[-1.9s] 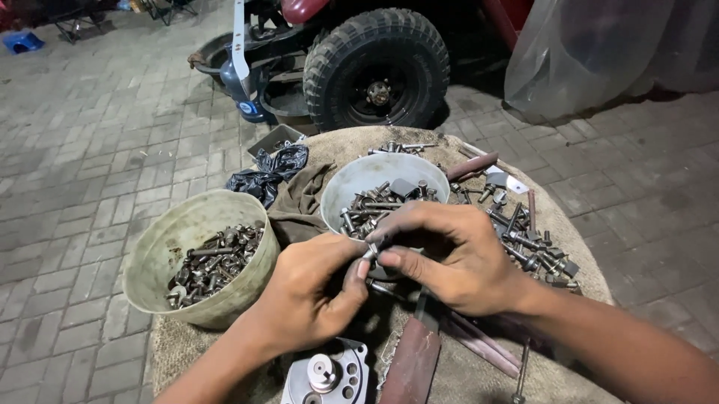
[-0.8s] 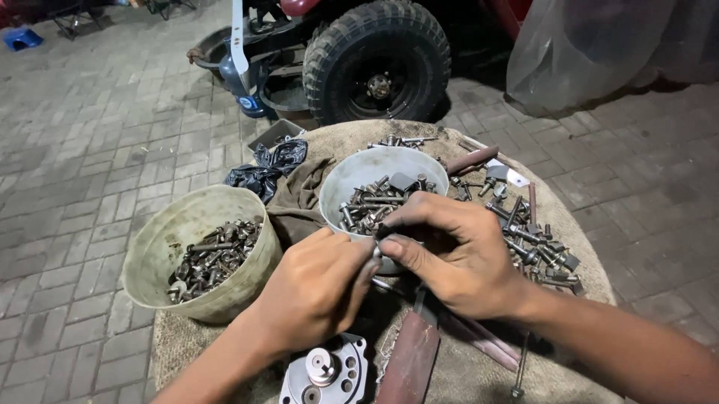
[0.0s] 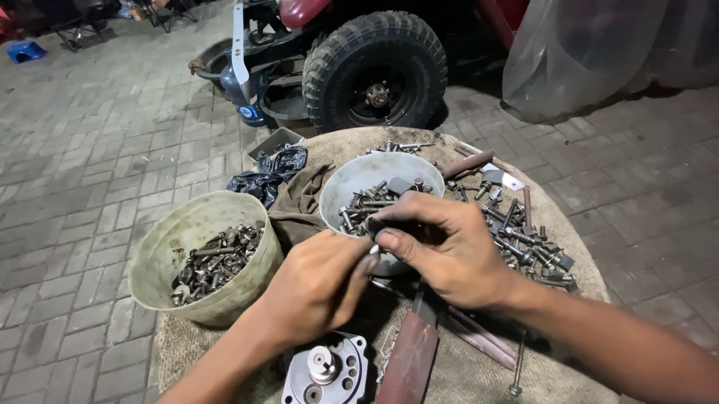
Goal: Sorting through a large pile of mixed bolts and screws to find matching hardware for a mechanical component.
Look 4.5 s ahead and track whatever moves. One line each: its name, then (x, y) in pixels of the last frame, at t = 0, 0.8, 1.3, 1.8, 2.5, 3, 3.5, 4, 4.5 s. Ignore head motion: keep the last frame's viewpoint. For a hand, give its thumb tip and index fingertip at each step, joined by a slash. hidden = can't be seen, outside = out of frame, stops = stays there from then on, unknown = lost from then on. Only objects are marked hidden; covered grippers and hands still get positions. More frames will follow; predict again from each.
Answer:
small dark gray sandpaper piece: (376, 228) (382, 223) (380, 225) (379, 223) (379, 228) (379, 229) (382, 237) (385, 246) (388, 256)
left hand: (369, 262)/(376, 246) (371, 253)/(372, 235) (371, 254)/(371, 234) (371, 249)/(371, 226) (369, 257)/(375, 236) (374, 271)/(381, 249) (363, 265)/(372, 238) (349, 262)/(357, 228) (361, 271)/(367, 249)
right hand: (383, 243)/(371, 228) (390, 237)/(387, 232) (383, 240)/(373, 228) (385, 237)/(375, 226) (390, 238)/(380, 228) (385, 238)/(374, 228) (405, 247)/(391, 237) (416, 242)/(403, 221) (396, 267)/(388, 253)

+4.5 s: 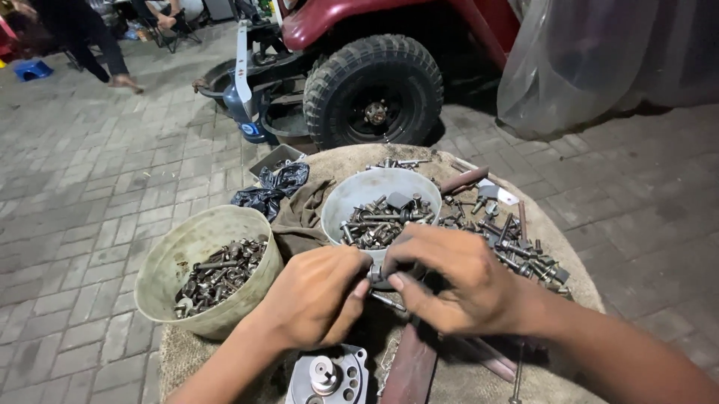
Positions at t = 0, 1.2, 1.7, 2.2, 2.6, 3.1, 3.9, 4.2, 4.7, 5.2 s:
thick steel bolt: (374, 275) (374, 284) (352, 271) (357, 264) (375, 260) (365, 262) (359, 258) (359, 260) (369, 268) (367, 271)
small dark gray sandpaper piece: (390, 272) (389, 286) (397, 274) (404, 263) (400, 260) (383, 260) (384, 258) (392, 252) (387, 257) (382, 262)
left hand: (364, 287)/(370, 265) (366, 296)/(373, 274) (356, 282)/(359, 255) (364, 276)/(371, 257) (359, 274)/(373, 248) (354, 274)/(368, 267) (342, 271)/(351, 266) (343, 272)/(341, 273) (352, 279)/(348, 278) (355, 282)/(357, 276)
right hand: (398, 283)/(390, 268) (396, 301)/(390, 287) (394, 277)/(390, 264) (396, 274)/(388, 263) (408, 277)/(411, 266) (391, 274)/(393, 266) (400, 268)/(392, 258) (407, 269)/(402, 250) (399, 266)/(389, 251) (388, 270)/(368, 259)

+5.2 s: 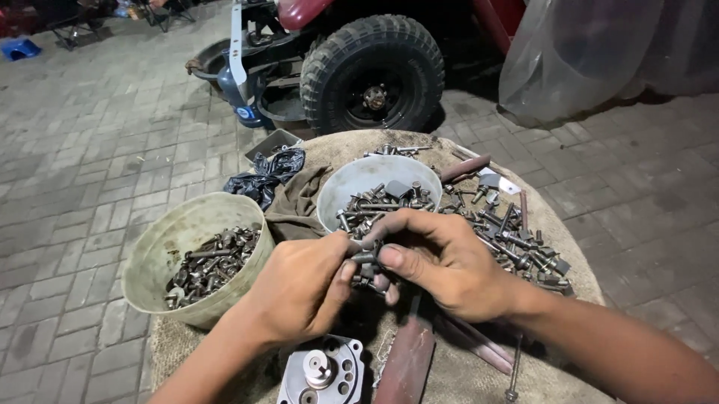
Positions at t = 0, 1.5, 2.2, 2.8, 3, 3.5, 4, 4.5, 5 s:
thick steel bolt: (364, 258) (373, 272) hidden hidden hidden (365, 287) (363, 284) hidden hidden
small dark gray sandpaper piece: (379, 249) (384, 269) (444, 185) (475, 177) hidden hidden hidden (411, 248) (420, 241)
thin steel bolt: hidden hidden hidden hidden hidden hidden hidden (390, 291) (376, 272)
left hand: (351, 269)/(353, 263) (367, 282)/(363, 276) (333, 299)/(337, 263) (358, 302)/(368, 272) (362, 301)/(369, 274) (366, 299)/(373, 275) (366, 293)/(366, 274) (358, 296)/(382, 272) (377, 303)/(372, 245)
right hand: (385, 258)/(365, 246) (390, 278)/(385, 274) (461, 189)/(445, 176) (469, 185)/(462, 183) (467, 254)/(475, 241) (455, 256)/(472, 240) (458, 241)/(465, 240) (391, 276)/(383, 287) (381, 267)/(383, 277)

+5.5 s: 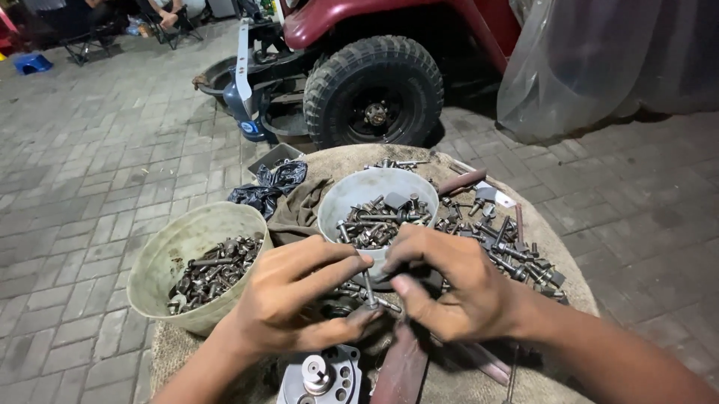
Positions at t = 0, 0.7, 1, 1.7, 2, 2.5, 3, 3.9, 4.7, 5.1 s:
small dark gray sandpaper piece: (384, 275) (379, 301) (381, 299) (386, 295) (380, 296) hidden hidden (382, 283) (373, 287) (378, 282)
thin steel bolt: (368, 287) (369, 288) (370, 290) (370, 294) (372, 292) (367, 284) (372, 291) (374, 276) stops
left hand: (369, 311)/(364, 263) (364, 313)/(367, 264) (368, 313)/(370, 263) (365, 316)/(370, 267) (369, 314)/(371, 263) (359, 309)/(367, 259) (365, 314)/(369, 267) (362, 296)/(377, 250) stops
right hand: (399, 286)/(390, 273) (392, 311)/(382, 303) (401, 308)/(383, 294) (401, 308)/(385, 290) (401, 310)/(384, 292) (400, 315)/(371, 298) (400, 318)/(374, 302) (389, 293)/(385, 281) (386, 294)/(379, 290) (388, 290)/(383, 276)

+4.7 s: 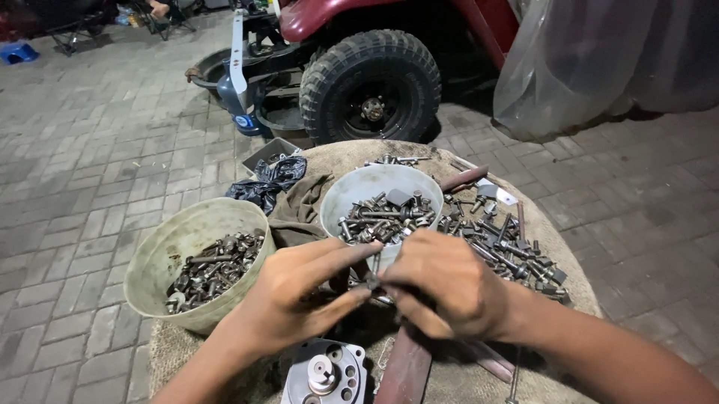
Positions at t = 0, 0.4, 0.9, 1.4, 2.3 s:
right hand: (389, 291)/(382, 287) (391, 286)/(386, 272) (388, 294)/(382, 283) stops

